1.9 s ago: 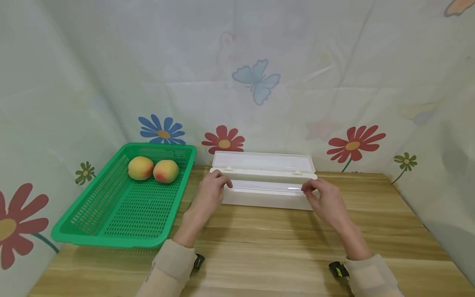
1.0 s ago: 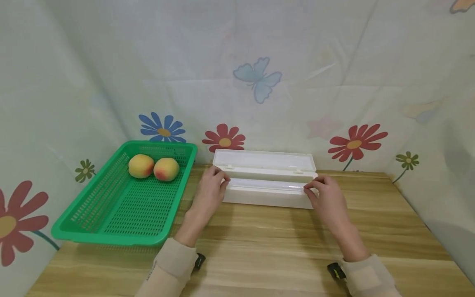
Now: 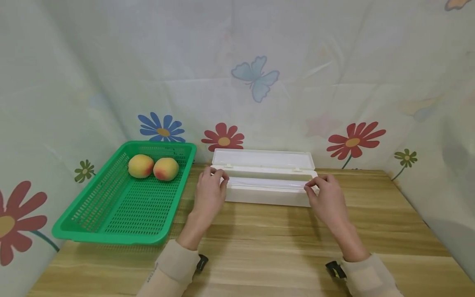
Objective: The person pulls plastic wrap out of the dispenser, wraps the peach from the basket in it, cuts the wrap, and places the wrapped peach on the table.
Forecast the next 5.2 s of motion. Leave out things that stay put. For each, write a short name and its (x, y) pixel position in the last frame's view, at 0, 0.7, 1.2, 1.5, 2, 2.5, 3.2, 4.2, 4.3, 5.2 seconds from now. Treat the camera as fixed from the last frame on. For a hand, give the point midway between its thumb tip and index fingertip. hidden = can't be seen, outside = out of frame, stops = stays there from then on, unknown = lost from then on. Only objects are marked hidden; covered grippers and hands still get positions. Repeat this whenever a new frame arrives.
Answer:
right hand: (308, 187) (311, 188) (311, 184) (311, 181) (313, 180) (313, 180) (316, 179) (318, 181) stops

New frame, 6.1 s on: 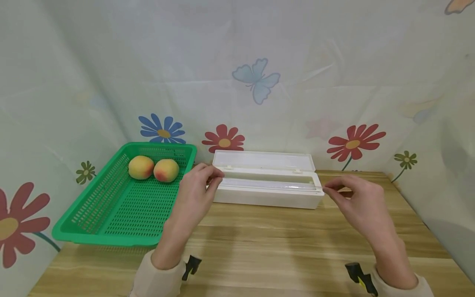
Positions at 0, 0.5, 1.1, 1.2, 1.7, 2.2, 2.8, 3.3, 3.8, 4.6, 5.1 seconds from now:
clear plastic wrap: (271, 186) (271, 186) (272, 187) (272, 187) (273, 187) (273, 188) (274, 190) (274, 192) (275, 199) (270, 214) (268, 220)
left hand: (227, 177) (227, 178) (226, 179) (226, 179) (225, 181) (225, 183) (224, 185) (224, 190) (227, 205) (227, 231) (226, 244)
right hand: (325, 188) (326, 188) (330, 190) (330, 191) (333, 192) (336, 193) (339, 196) (338, 202) (338, 216) (331, 248) (326, 257)

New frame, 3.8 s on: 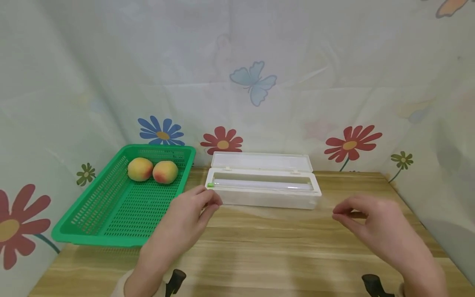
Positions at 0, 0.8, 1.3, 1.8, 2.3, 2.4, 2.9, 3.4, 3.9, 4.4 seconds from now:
clear plastic wrap: (271, 199) (267, 214) (265, 221) (264, 223) stops
left hand: (224, 205) (225, 231) (224, 244) (221, 250) (219, 256) (220, 258) (220, 258) (220, 257) (209, 247) (185, 200)
right hand: (334, 216) (327, 248) (323, 257) (315, 260) (312, 263) (312, 261) (316, 262) (321, 265) (319, 248) (321, 208)

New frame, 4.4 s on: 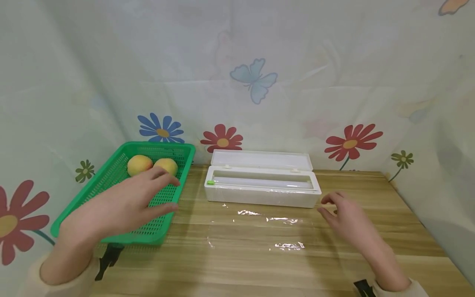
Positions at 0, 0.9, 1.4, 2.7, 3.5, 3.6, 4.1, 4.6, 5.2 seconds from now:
yellow-red peach: (165, 170) (165, 170) (165, 170) (164, 172) (166, 168) (165, 166) (168, 154) (192, 151) (221, 170)
left hand: (184, 198) (172, 154) (173, 159) (173, 167) (174, 159) (173, 157) (174, 148) (197, 145) (225, 164)
right hand: (321, 207) (312, 194) (310, 195) (308, 199) stops

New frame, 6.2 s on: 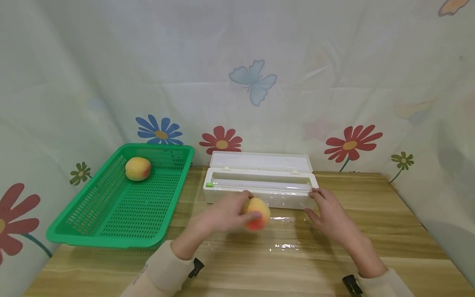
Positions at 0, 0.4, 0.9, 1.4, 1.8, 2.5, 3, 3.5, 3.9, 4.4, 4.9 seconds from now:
yellow-red peach: (255, 214) (263, 227) (264, 230) (263, 228) (262, 228) (262, 228) (262, 228) (263, 228) (263, 228) (263, 224) (262, 221)
left hand: (261, 207) (269, 218) (270, 221) (271, 219) (270, 220) (267, 222) (266, 230) (267, 232) (267, 231) (270, 229) (268, 219)
right hand: (308, 201) (308, 201) (309, 201) (308, 201) (308, 201) (296, 244) (293, 252) (295, 251) (295, 249) (289, 240) (288, 233)

